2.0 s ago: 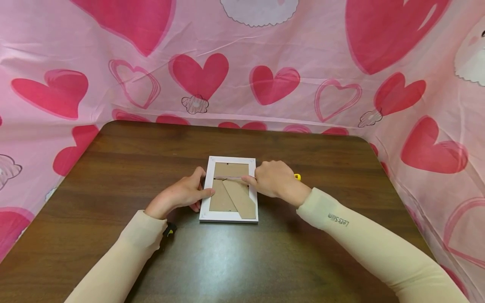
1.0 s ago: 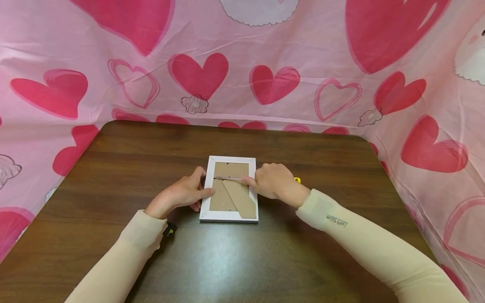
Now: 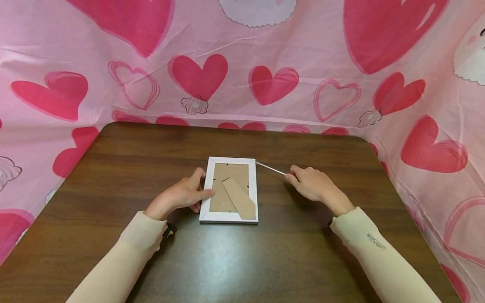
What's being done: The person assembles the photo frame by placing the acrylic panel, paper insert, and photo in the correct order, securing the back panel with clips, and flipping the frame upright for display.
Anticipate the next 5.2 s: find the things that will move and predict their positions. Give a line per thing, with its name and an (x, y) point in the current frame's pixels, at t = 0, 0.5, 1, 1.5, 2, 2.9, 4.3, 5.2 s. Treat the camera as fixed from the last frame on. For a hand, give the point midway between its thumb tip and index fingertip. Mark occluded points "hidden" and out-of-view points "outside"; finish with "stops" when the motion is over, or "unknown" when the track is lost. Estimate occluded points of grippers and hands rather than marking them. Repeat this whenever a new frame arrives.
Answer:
rectangular photo frame: (230, 189) (230, 189) (230, 189) (230, 189) (230, 189) (230, 189) (228, 183) (227, 177)
black and yellow screwdriver: (293, 177) (307, 181) (314, 182) (317, 184) (317, 185) (323, 187) stops
left hand: (209, 190) (209, 189) (209, 190) (209, 190) (209, 190) (208, 194) (203, 181) (209, 168)
right hand: (290, 180) (308, 183) (315, 184) (316, 184) (317, 184) (280, 178) (262, 175) (260, 162)

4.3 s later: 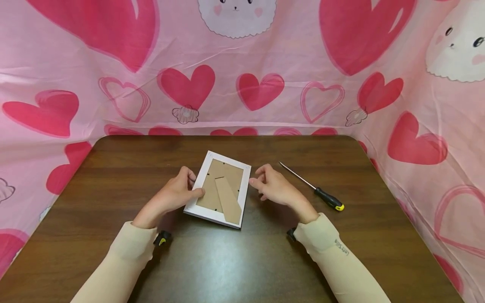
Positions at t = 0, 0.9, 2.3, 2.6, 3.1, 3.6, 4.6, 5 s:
rectangular photo frame: (221, 188) (220, 182) (227, 179) (229, 181) (238, 182) (240, 186) (236, 189) (238, 190)
left hand: (196, 187) (200, 174) (229, 176) (236, 180) (246, 188) (252, 201) (218, 176) (213, 178)
right hand: (253, 178) (250, 165) (250, 153) (251, 153) (256, 157) (258, 162) (258, 167) (260, 167)

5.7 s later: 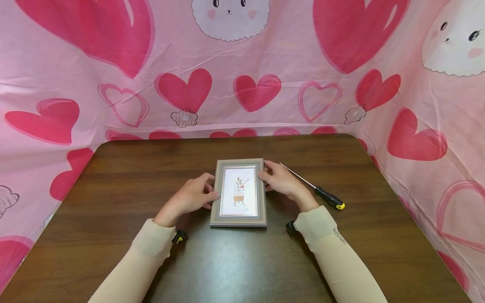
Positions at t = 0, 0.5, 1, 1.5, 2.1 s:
left hand: (216, 189) (217, 192) (219, 193) (223, 207) (223, 208)

